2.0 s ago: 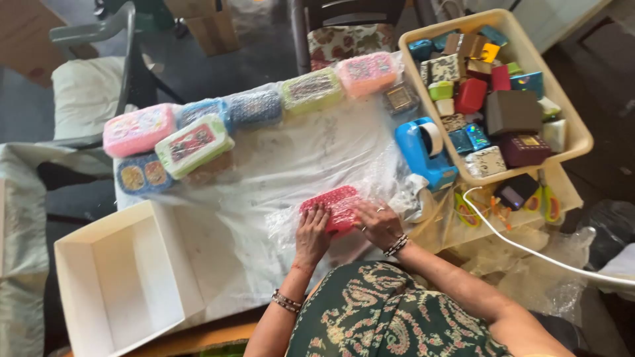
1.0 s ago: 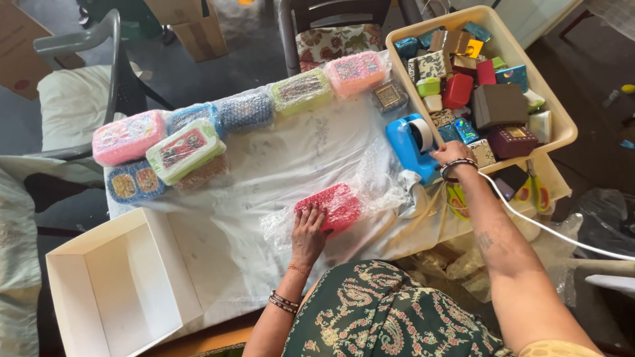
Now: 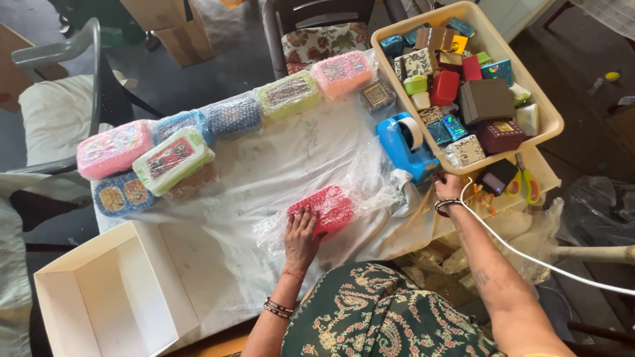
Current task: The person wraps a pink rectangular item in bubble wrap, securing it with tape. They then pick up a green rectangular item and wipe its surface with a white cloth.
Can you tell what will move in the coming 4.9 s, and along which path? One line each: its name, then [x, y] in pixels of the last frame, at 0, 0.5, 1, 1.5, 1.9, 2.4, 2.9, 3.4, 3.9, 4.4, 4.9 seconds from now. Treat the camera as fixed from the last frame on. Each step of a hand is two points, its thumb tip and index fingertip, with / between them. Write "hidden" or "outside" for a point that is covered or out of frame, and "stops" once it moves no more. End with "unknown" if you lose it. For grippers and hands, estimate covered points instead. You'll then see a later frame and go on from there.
dark pink box in bubble wrap: [321, 212] [320, 212] [317, 213] [319, 214] [318, 214] [317, 213] [317, 207] [311, 187] [309, 191] [307, 193] [309, 196]
left hand: [325, 232]/[315, 210] [327, 232]/[317, 210] [325, 233]/[313, 210] [324, 234]/[314, 209] [327, 234]/[313, 206] [328, 237]/[314, 209] [315, 232]/[294, 205] [314, 228]/[306, 211] [330, 239]/[331, 226] [294, 240]/[304, 232] [337, 237]/[313, 221]
right hand: [432, 174]/[434, 177] [372, 194]/[368, 190] [319, 207]/[326, 211] [333, 223]/[351, 228] [358, 230]/[369, 238] [359, 222]/[362, 230] [332, 217]/[347, 204] [342, 206]/[344, 193] [343, 226]/[336, 206] [360, 212]/[341, 200] [337, 226]/[323, 204]

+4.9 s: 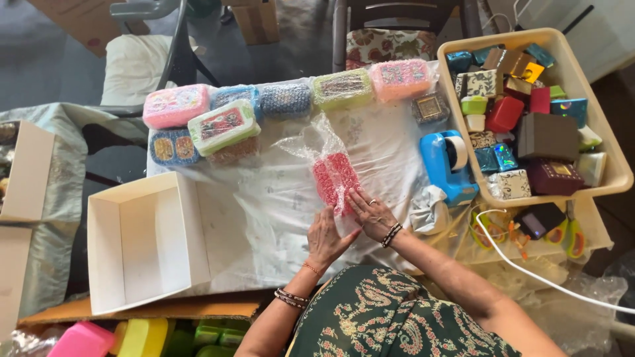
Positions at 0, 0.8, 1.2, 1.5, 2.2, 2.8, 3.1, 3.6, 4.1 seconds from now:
left hand: [355, 228]/[335, 206] [365, 238]/[365, 238] [331, 234]/[335, 228] [330, 224]/[340, 209] [348, 220]/[355, 209] [355, 228]/[356, 219] [332, 235]/[346, 219] [355, 235]/[365, 216] [350, 211]/[347, 210]
right hand: [356, 219]/[348, 194] [369, 207]/[343, 197] [373, 205]/[343, 198] [372, 206]/[344, 198] [372, 240]/[371, 223] [373, 209]/[352, 199] [378, 207]/[351, 201] [377, 206]/[353, 200] [380, 202]/[355, 202]

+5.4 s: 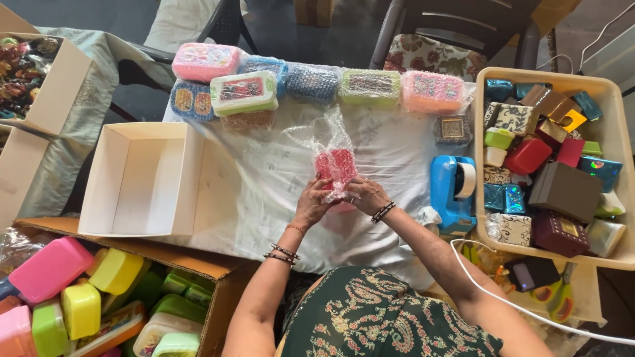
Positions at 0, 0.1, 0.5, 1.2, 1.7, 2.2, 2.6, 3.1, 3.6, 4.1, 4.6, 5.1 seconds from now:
dark pink box in bubble wrap: [336, 177] [336, 178] [334, 176] [338, 190] [337, 188] [337, 187] [336, 188] [336, 187] [335, 187] [332, 182] stops
left hand: [339, 201]/[335, 193] [337, 200]/[332, 193] [338, 196]/[329, 183] [341, 204]/[315, 187] [336, 202]/[331, 196] [337, 201]/[329, 198] [337, 199]/[328, 198] [337, 198]/[327, 195] [334, 196]/[325, 194] [336, 195]/[329, 189] stops
right hand: [344, 199]/[346, 193] [344, 197]/[346, 190] [341, 197]/[352, 157] [343, 205]/[359, 179] [344, 204]/[356, 179] [346, 205]/[354, 177] [343, 199]/[357, 182] [338, 197]/[357, 182] [336, 197]/[357, 183] [340, 189]/[356, 180] [454, 198]/[460, 202] [461, 196]/[460, 203]

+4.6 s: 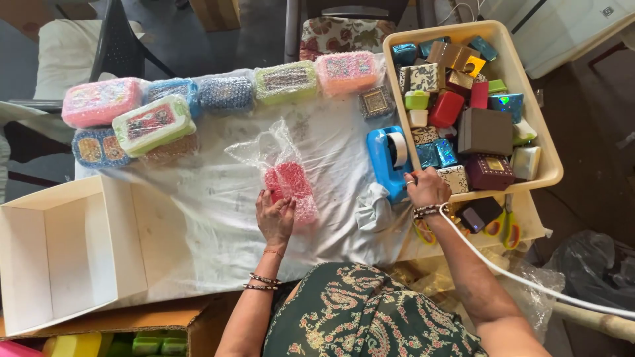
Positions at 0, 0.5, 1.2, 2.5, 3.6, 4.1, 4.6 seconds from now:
right hand: [406, 176]/[412, 178] [412, 171]/[413, 177] [415, 202]/[419, 208] [414, 200]/[416, 202] [412, 211]/[414, 214] [323, 197]/[323, 199] [293, 203]/[300, 199]

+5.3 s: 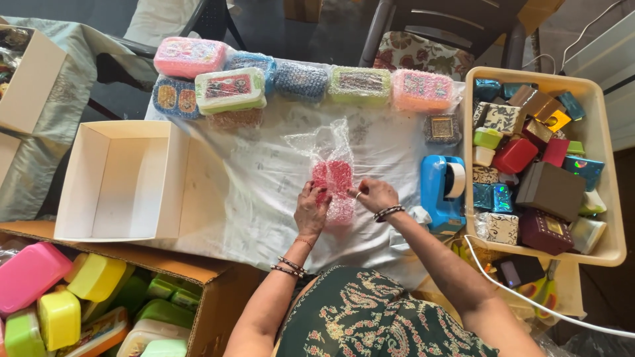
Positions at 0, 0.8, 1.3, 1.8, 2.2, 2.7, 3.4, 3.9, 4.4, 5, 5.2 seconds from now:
dark pink box in bubble wrap: [333, 190] [332, 189] [333, 191] [333, 191] [332, 190] [334, 192] [344, 184] [353, 180] [348, 183] stops
left hand: [332, 196]/[325, 188] [331, 195]/[325, 187] [328, 196]/[322, 188] [336, 206]/[331, 190] [336, 207]/[330, 190] [331, 199]/[297, 180] [346, 215]/[334, 197] [319, 205]/[325, 185] [340, 228]/[340, 210] [343, 229]/[341, 205] [341, 231]/[343, 206]
right hand: [350, 189]/[361, 191] [348, 194]/[355, 193] [353, 193]/[357, 196] [354, 199]/[359, 193] [343, 211]/[337, 199] [348, 207]/[356, 189] [366, 196]/[365, 193] [381, 169]/[380, 160] [369, 211]/[372, 198] [357, 244]/[356, 227] [358, 240]/[358, 225]

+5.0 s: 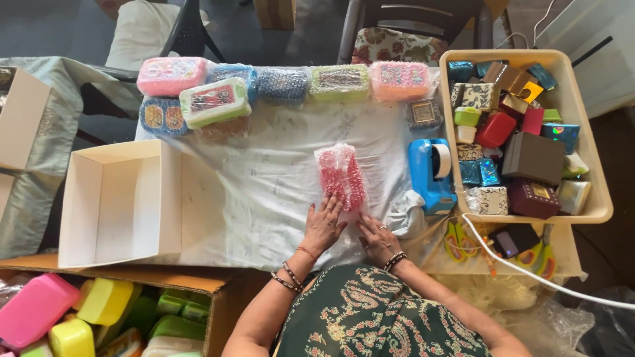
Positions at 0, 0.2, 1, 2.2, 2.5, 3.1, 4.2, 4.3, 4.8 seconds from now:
dark pink box in bubble wrap: [341, 178] [344, 177] [344, 178] [336, 163] [337, 164] [339, 166] [342, 175] stops
left hand: [345, 224]/[341, 201] [344, 226]/[343, 201] [336, 229]/[342, 202] [341, 213]/[338, 208] [339, 219]/[334, 201] [334, 227]/[335, 200] [338, 232]/[337, 232] [332, 220]/[336, 213] [327, 222]/[341, 210]
right hand: [361, 237]/[357, 221] [361, 233]/[360, 219] [359, 233]/[359, 219] [345, 206]/[351, 190] [346, 219]/[354, 200] [360, 212]/[361, 209] [344, 227]/[345, 220] [342, 233]/[344, 225] [352, 213]/[344, 202]

